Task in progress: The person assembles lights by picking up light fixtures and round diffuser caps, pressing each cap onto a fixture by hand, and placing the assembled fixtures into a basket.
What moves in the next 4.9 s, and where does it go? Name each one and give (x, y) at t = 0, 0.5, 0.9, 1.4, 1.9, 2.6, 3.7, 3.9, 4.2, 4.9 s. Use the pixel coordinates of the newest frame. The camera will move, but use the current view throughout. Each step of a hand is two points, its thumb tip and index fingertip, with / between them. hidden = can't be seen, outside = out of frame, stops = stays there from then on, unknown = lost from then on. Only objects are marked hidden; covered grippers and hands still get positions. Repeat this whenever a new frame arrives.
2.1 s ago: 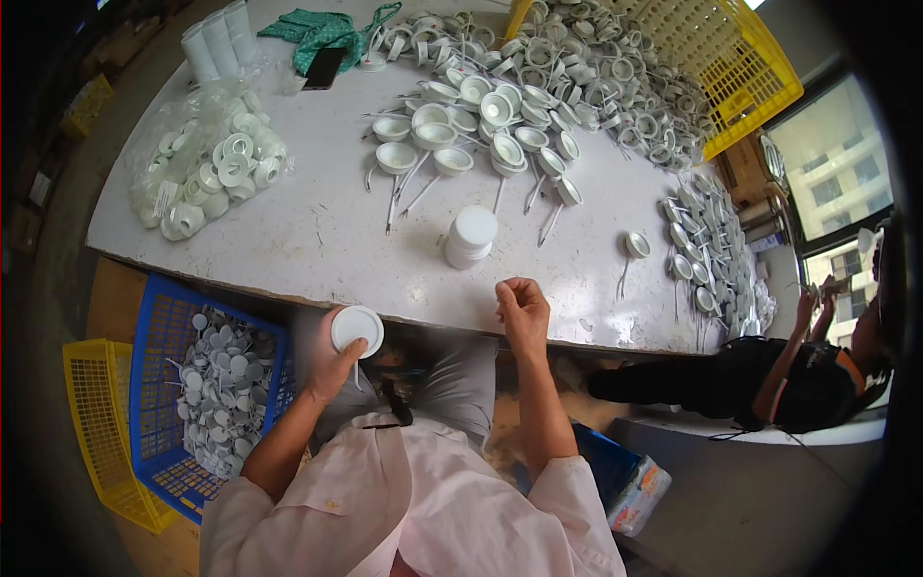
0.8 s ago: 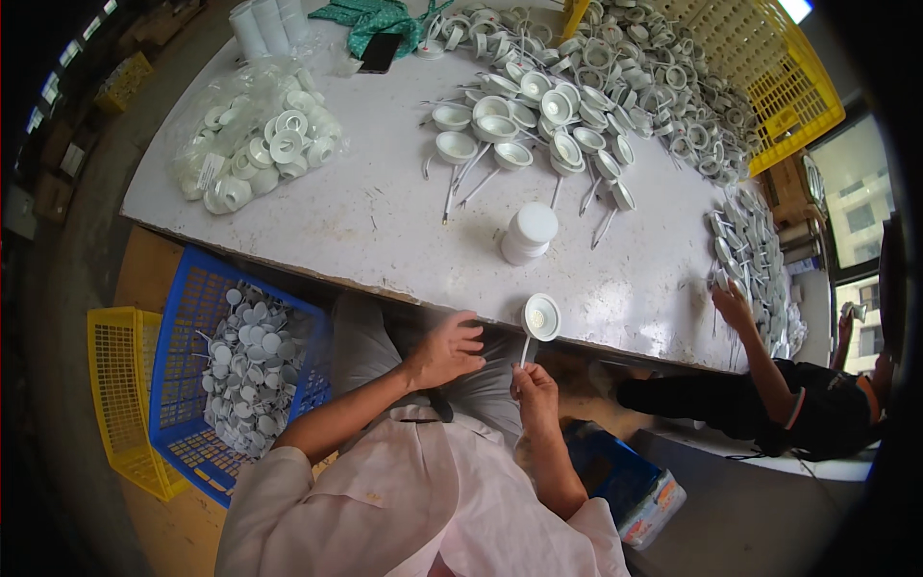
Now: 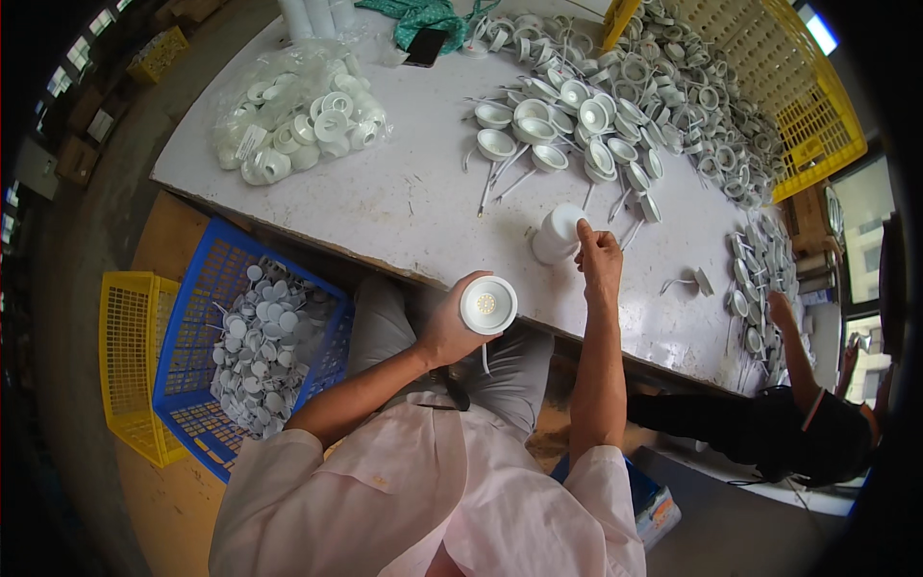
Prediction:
white round light fixture with wire: (487, 304) (480, 299) (489, 295) (493, 298) (488, 299) (488, 304) (434, 298) (354, 301) (283, 322) hidden
white round light fixture with wire: (702, 281) (702, 281) (702, 281) (702, 281) (702, 281) (702, 281) (702, 281) (702, 281) (700, 276) (566, 300)
round white diffuser cap: (568, 222) (592, 236) (569, 269) (498, 296) (488, 298) (488, 302) (431, 299) (352, 302) (282, 323) hidden
left hand: (498, 335)/(486, 276) (497, 332)/(482, 270) (501, 326)/(488, 264) (500, 323)/(489, 266) (489, 306)/(485, 269) (487, 311)/(487, 275) (427, 309)/(423, 281) (336, 291)/(345, 281) (269, 318)/(270, 314) (472, 345)/(472, 305)
right hand: (582, 224)/(586, 243) (605, 237)/(599, 252) (578, 274)/(576, 284) (511, 297)/(518, 302) (497, 298)/(512, 304) (499, 300)/(510, 309) (566, 279)/(572, 290) (675, 278)/(676, 293) (673, 286)/(670, 298) (543, 353)/(546, 358)

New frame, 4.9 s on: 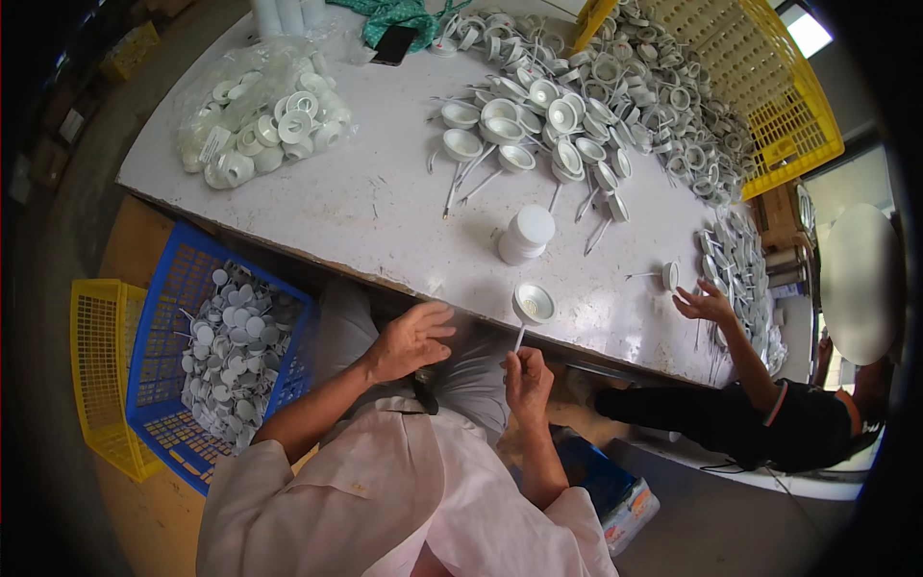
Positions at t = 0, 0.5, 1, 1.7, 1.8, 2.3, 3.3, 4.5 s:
white round light fixture with wire: (534, 303) (461, 304) (445, 312) (443, 308) (445, 304) (464, 297) (460, 306) (281, 307)
round white diffuser cap: (535, 224) (535, 224) (536, 226) (562, 253) (561, 263) (515, 290) (459, 304) (279, 307)
left hand: (439, 348)/(439, 307) (464, 331)/(450, 273) (451, 336)/(437, 283) (449, 334)/(435, 281) (450, 333)/(435, 277) (463, 325)/(453, 269) (458, 310)/(455, 276) (270, 302)/(273, 295)
right hand: (511, 354)/(515, 359) (505, 321)/(515, 320) (550, 230)/(550, 248) (573, 255)/(562, 262) (570, 269)/(562, 273) (522, 296)/(521, 307) (472, 333)/(468, 311) (626, 272)/(635, 272)

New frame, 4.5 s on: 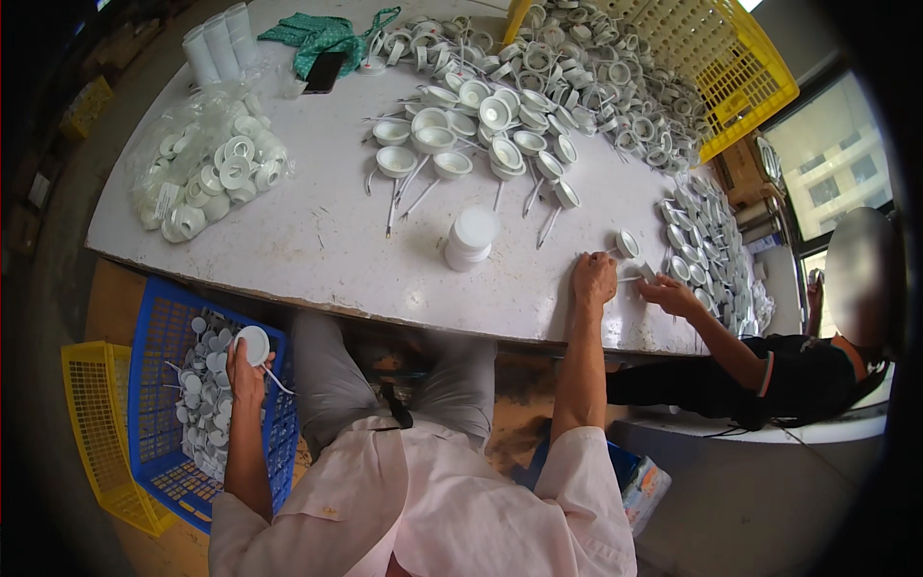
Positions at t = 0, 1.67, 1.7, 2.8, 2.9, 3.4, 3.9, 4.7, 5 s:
white round light fixture with wire: (626, 244) (415, 319) (409, 318) (422, 323) (424, 321) (426, 322) (422, 323) (268, 337) (225, 368)
white round light fixture with wire: (648, 273) (648, 273) (648, 273) (648, 273) (648, 273) (648, 273) (648, 273) (648, 273) (641, 246)
round white diffuser cap: (475, 226) (475, 226) (475, 226) (491, 291) (476, 306) (421, 322) (416, 325) (265, 338) (224, 370)
left hand: (243, 342)/(245, 336) (436, 348)/(413, 298) (428, 347)/(404, 297) (435, 353)/(417, 299) (438, 353)/(422, 301) (433, 339)/(427, 300) (418, 324)/(419, 297) (269, 335)/(263, 320) (210, 364)/(214, 360)
right hand: (587, 258)/(596, 256) (462, 327)/(466, 328) (478, 300)/(484, 305) (500, 303)/(503, 295) (489, 320)/(489, 308) (445, 352)/(435, 334) (438, 354)/(427, 335) (634, 283)/(647, 278) (630, 289)/(634, 291)

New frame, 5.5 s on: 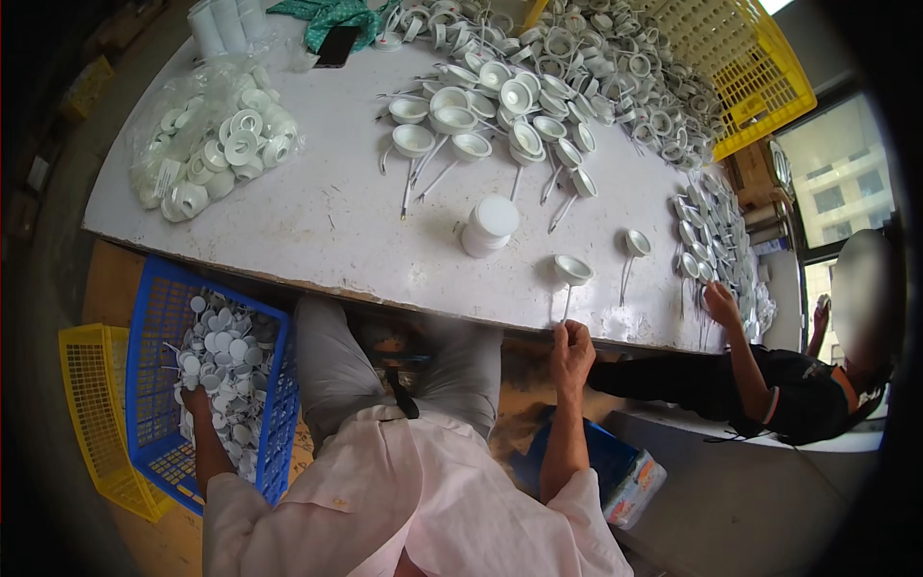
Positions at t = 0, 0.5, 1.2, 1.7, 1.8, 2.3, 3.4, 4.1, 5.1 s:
white round light fixture with wire: (573, 270) (473, 311) (425, 328) (410, 321) (414, 321) (425, 320) (433, 327) stops
round white diffuser cap: (496, 216) (496, 216) (501, 217) (517, 233) (513, 228) (517, 275) (436, 320) (440, 326) (438, 328)
left hand: (204, 387)/(194, 381) (466, 355)/(450, 308) (444, 347)/(420, 298) (433, 342)/(410, 292) (435, 343)/(411, 293) (444, 343)/(422, 288) (439, 323)/(442, 292) (439, 321)/(447, 299) (429, 312)/(440, 296)
right hand: (563, 328)/(566, 329) (469, 370)/(469, 370) (517, 219)/(522, 238) (534, 233)/(531, 248) (529, 230)/(525, 242) (532, 276)/(528, 279) (456, 347)/(443, 331) (456, 351)/(446, 342) (462, 353)/(454, 341)

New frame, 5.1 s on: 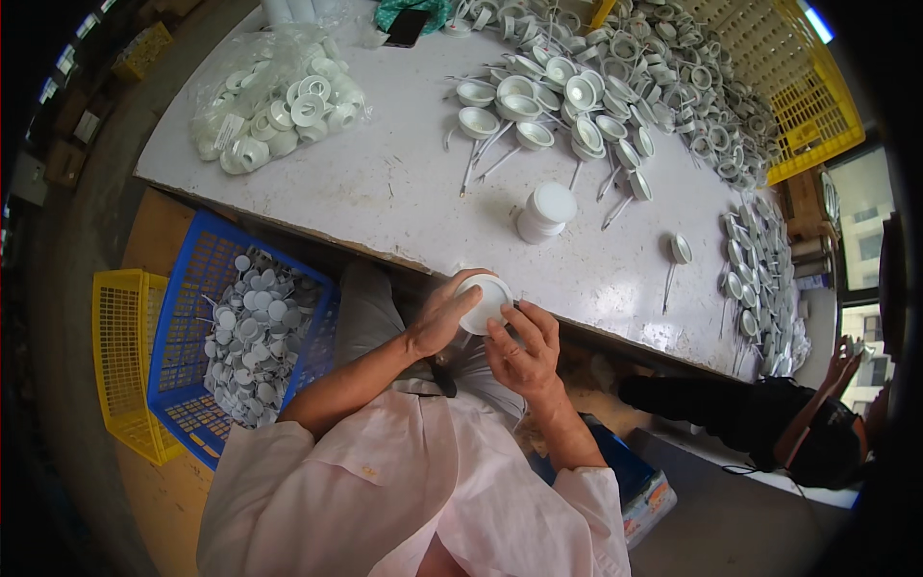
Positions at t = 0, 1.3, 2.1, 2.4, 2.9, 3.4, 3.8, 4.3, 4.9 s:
white round light fixture with wire: (483, 304) (222, 319) hidden hidden hidden hidden hidden hidden hidden
white round light fixture with wire: (679, 248) (593, 276) (474, 295) (456, 289) (446, 290) (467, 283) (476, 291) (473, 292) (467, 296)
round white diffuser cap: (483, 304) (222, 319) hidden hidden hidden hidden hidden hidden hidden
round white diffuser cap: (554, 202) (554, 202) (554, 202) (554, 202) (576, 223) (550, 270) (485, 292) (474, 290) (468, 294)
left hand: (474, 289)/(487, 276) (219, 325)/(210, 323) (485, 321)/(469, 272) (473, 315)/(453, 266) (464, 318)/(444, 268) (478, 312)/(464, 255) (482, 320)/(473, 261) (472, 300)/(471, 263) (467, 297)/(469, 268)
right hand: (502, 335)/(497, 321) (579, 331)/(577, 328) (474, 355)/(477, 352) (573, 228)/(574, 244) (586, 225)/(582, 240) (553, 276)/(547, 275) (496, 293)/(495, 286) (481, 291)/(491, 288) (475, 296)/(484, 302)

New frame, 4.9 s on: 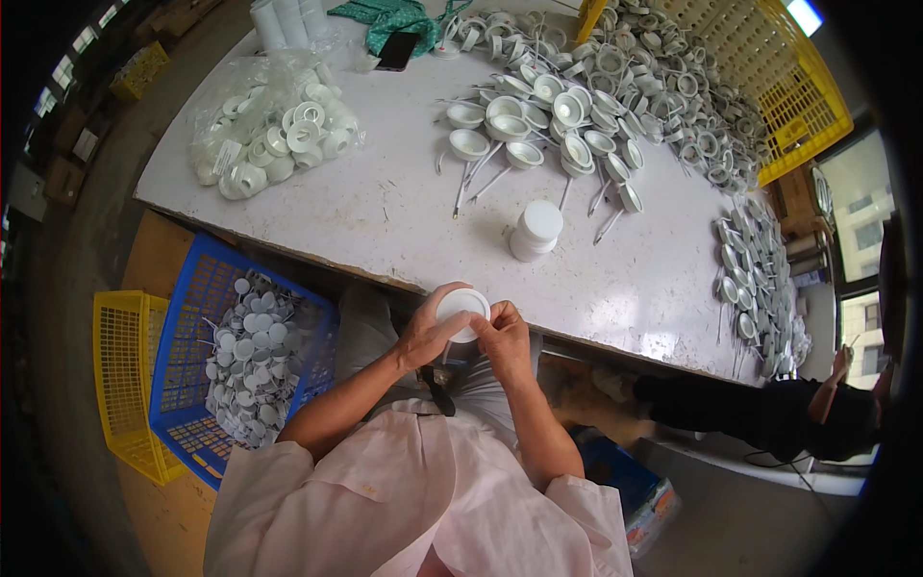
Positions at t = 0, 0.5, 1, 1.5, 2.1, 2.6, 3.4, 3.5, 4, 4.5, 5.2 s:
white round light fixture with wire: (463, 314) (291, 304) hidden hidden hidden hidden hidden hidden hidden hidden hidden
round white diffuser cap: (463, 313) (291, 304) hidden hidden hidden hidden hidden hidden hidden hidden hidden
left hand: (463, 316)/(464, 287) (296, 317)/(287, 292) (251, 346)/(236, 342) (371, 340)/(372, 320) (509, 192)/(519, 188) (517, 200)/(525, 200) (517, 211)/(520, 208) (520, 211)/(521, 208) (493, 215)/(497, 210) (408, 223)/(410, 219) (409, 224)/(412, 216)
right hand: (471, 315)/(480, 320) (553, 271)/(558, 267) (529, 257)/(546, 185) (538, 261)/(533, 205) (554, 236)/(562, 214) (528, 232)/(551, 206) (530, 222)/(533, 210) (531, 222)/(535, 210) (553, 247)/(569, 231) (562, 288)/(570, 278) (645, 296)/(655, 311)

